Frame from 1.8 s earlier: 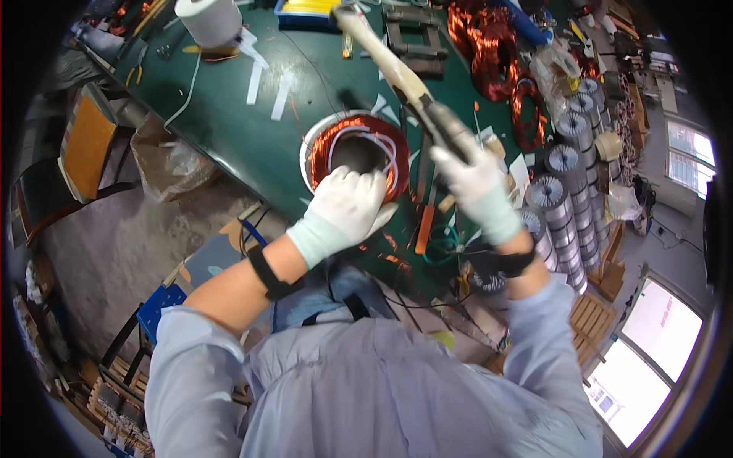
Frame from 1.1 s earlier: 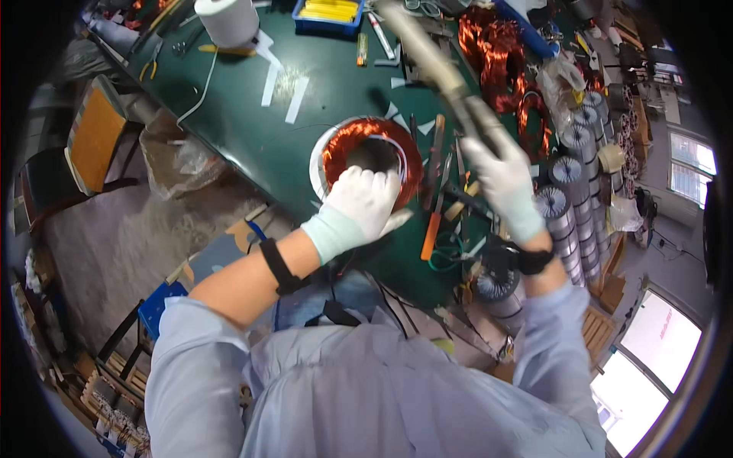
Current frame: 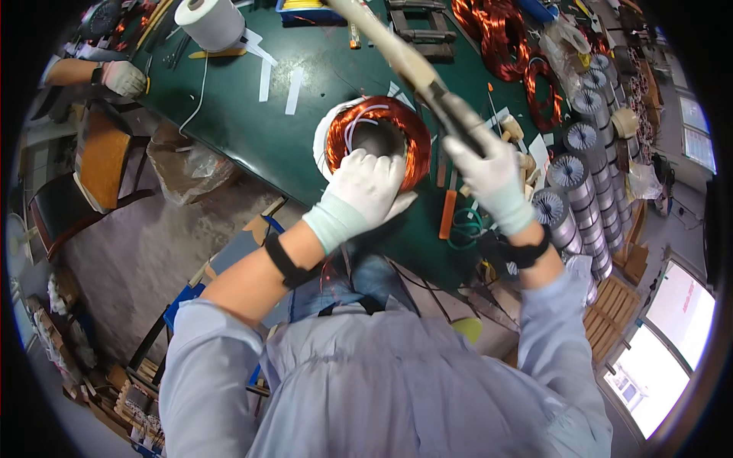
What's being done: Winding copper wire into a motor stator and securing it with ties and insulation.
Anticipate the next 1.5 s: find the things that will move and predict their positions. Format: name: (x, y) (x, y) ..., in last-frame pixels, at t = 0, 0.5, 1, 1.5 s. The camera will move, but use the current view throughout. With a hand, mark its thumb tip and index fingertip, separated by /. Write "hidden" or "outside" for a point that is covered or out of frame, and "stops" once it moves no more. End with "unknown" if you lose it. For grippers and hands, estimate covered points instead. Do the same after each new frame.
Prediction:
wooden stick with black tape: (415, 74) (469, 104) (478, 109) (478, 109)
long-handled wooden mallet: hidden (539, 198) (556, 141) (542, 133)
left hand: (409, 197)/(396, 163) (403, 195)/(390, 172) (395, 192)/(390, 166) (393, 195)/(382, 173)
right hand: (448, 144)/(448, 102) (451, 182)/(476, 146) (546, 202)/(546, 188) (536, 151)/(537, 143)

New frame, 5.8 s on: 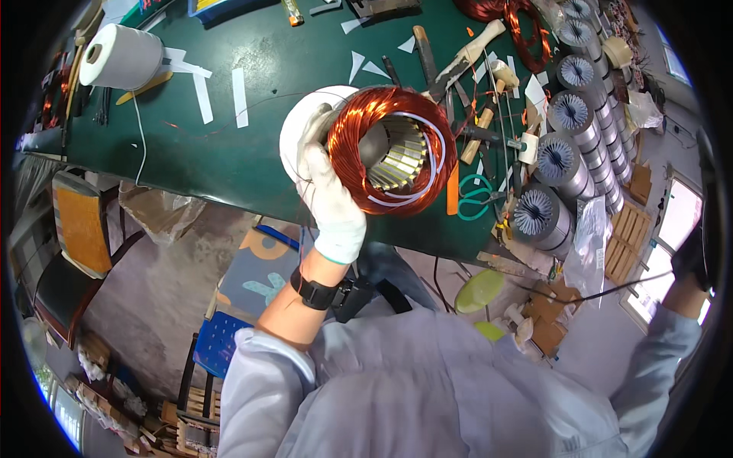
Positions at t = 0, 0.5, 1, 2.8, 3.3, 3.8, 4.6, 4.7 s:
motor stator with copper windings: (384, 149) (451, 144) (438, 145) (435, 141) (439, 138) (433, 146) (445, 145) (456, 146)
long-handled wooden mallet: hidden hidden (458, 206) (552, 95) hidden hidden hidden hidden
left hand: (346, 140)/(355, 111) (419, 163)/(363, 96) (417, 173)/(348, 110) (346, 137)/(327, 110) (340, 134)/(330, 96) (349, 138)/(329, 98) (364, 139)/(336, 92) (400, 157)/(358, 90)
right hand: (671, 262)/(673, 248) (613, 204)/(604, 183) (561, 250)/(549, 215) (626, 201)/(616, 163) (685, 171)/(676, 160) (660, 172)/(653, 153) (655, 195)/(649, 179) (582, 233)/(568, 215)

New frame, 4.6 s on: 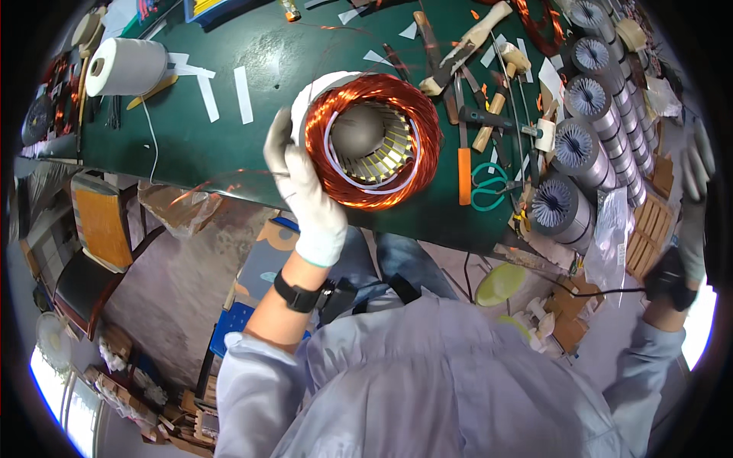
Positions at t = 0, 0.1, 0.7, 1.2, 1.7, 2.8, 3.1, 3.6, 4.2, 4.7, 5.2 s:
motor stator with copper windings: (369, 140) (367, 139) (362, 139) (368, 150) (368, 150) (368, 150) (368, 150) (368, 150) (383, 147) (355, 144) (350, 144)
wooden stick with black tape: (465, 49) (465, 49) (465, 49) (465, 49) (465, 49) (465, 49) (465, 49) (465, 49) (462, 46) (534, 149) (429, 145)
long-handled wooden mallet: hidden hidden (553, 102) (511, 155) (535, 111) stops
left hand: (290, 151)/(291, 115) (310, 160)/(296, 113) (290, 166)/(280, 126) (254, 203)/(276, 154) unknown
right hand: (692, 169)/(685, 147) (595, 224)/(581, 201) (552, 207)/(549, 223) (499, 220)/(501, 209) (411, 227)/(402, 206) (461, 174)/(438, 193) (523, 235)/(489, 250) (458, 223)/(457, 216) (447, 42)/(455, 41) (500, 156)/(502, 136) (445, 174)/(446, 131)

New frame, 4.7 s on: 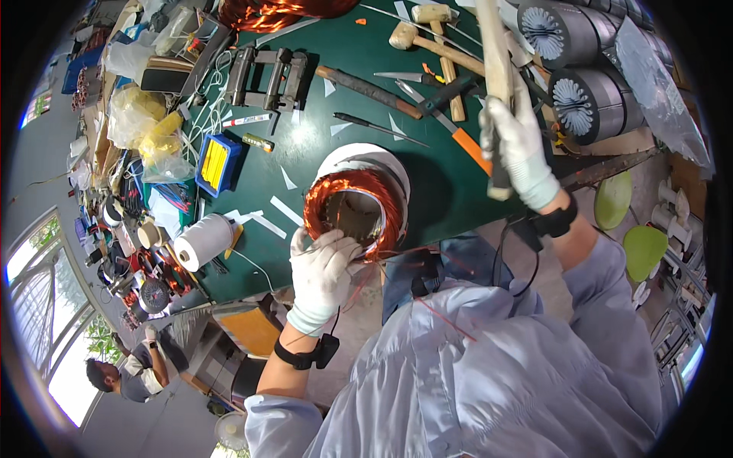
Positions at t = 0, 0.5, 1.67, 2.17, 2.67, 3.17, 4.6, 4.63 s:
motor stator with copper windings: (354, 212) (349, 216) (348, 218) (347, 226) (352, 222) stops
wooden stick with black tape: (499, 86) (407, 168) (454, 120) (368, 114) (350, 165) (406, 64) (393, 173) (396, 155)
left hand: (358, 265)/(357, 251) (370, 258)/(362, 238) (382, 262)/(372, 243) (340, 280)/(334, 257) (349, 277)/(348, 253) (356, 277)/(354, 254) (359, 276)/(360, 255) (360, 277)/(361, 256)
right hand: (469, 126)/(470, 96) (436, 179)/(418, 141) (436, 162)/(429, 129) (414, 127)/(379, 106) (363, 156)/(311, 165) (425, 121)/(402, 80) (435, 144)/(417, 116) (441, 159)/(416, 133)

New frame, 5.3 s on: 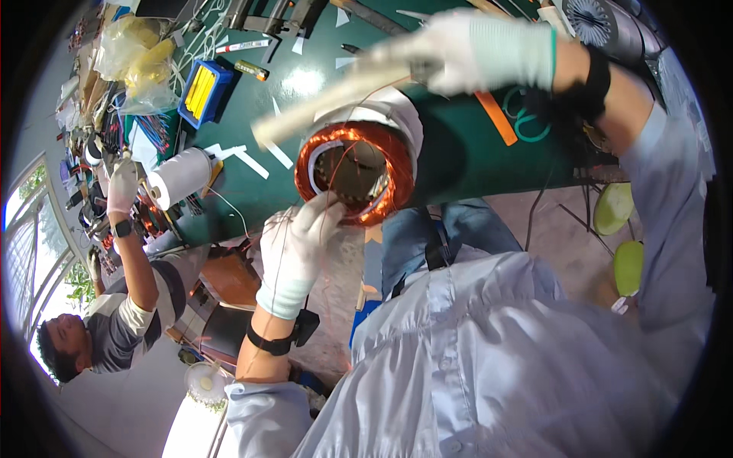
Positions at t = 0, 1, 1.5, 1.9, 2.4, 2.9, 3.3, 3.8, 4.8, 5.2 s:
motor stator with copper windings: (356, 169) (365, 158) (364, 153) (365, 150) (358, 153) (358, 148) stops
wooden stick with black tape: (372, 80) (425, 111) (509, 23) (511, 68) (448, 43) (429, 131) (439, 124) (583, 48) (380, 127) (357, 32)
left hand: (334, 227)/(336, 205) (367, 226)/(362, 197) (359, 221)/(357, 184) (368, 220)/(367, 191) (330, 219)/(333, 193) (353, 214)/(347, 187) (371, 208)/(358, 183) (405, 255)/(392, 222) (389, 262)/(401, 246) (377, 260)/(391, 243)
right hand: (428, 65)/(379, 20) (459, 131)/(440, 89) (488, 52)/(477, 23) (487, 95)/(492, 53) (480, 92)/(452, 46) (457, 171)/(459, 109) (470, 202)/(467, 124) (573, 76)/(555, 66) (441, 134)/(387, 115) (398, 31)/(355, 3)

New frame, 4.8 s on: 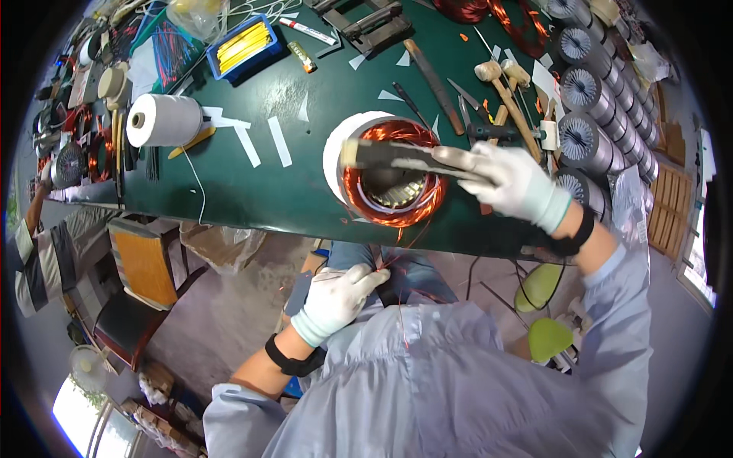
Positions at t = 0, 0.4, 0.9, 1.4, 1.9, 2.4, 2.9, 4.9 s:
motor stator with copper windings: (392, 172) (392, 172) (392, 172) (381, 171) (378, 163) stops
wooden stick with black tape: (429, 160) (433, 80) (444, 154) (498, 174) (439, 178) (448, 166) (400, 246) hidden
left hand: (366, 287)/(384, 273) (352, 284)/(373, 269) (312, 216)/(315, 195) (350, 231)/(365, 204) (391, 217)/(390, 187) (357, 309)/(364, 294) (356, 310)/(354, 306) (325, 304)/(323, 302)
right hand: (471, 183)/(447, 153) (466, 97)/(442, 58) (470, 194)/(474, 151) (466, 202)/(485, 166) (438, 210)/(452, 161) (477, 208)/(479, 170) (452, 240)/(413, 232) (521, 162)/(517, 148)

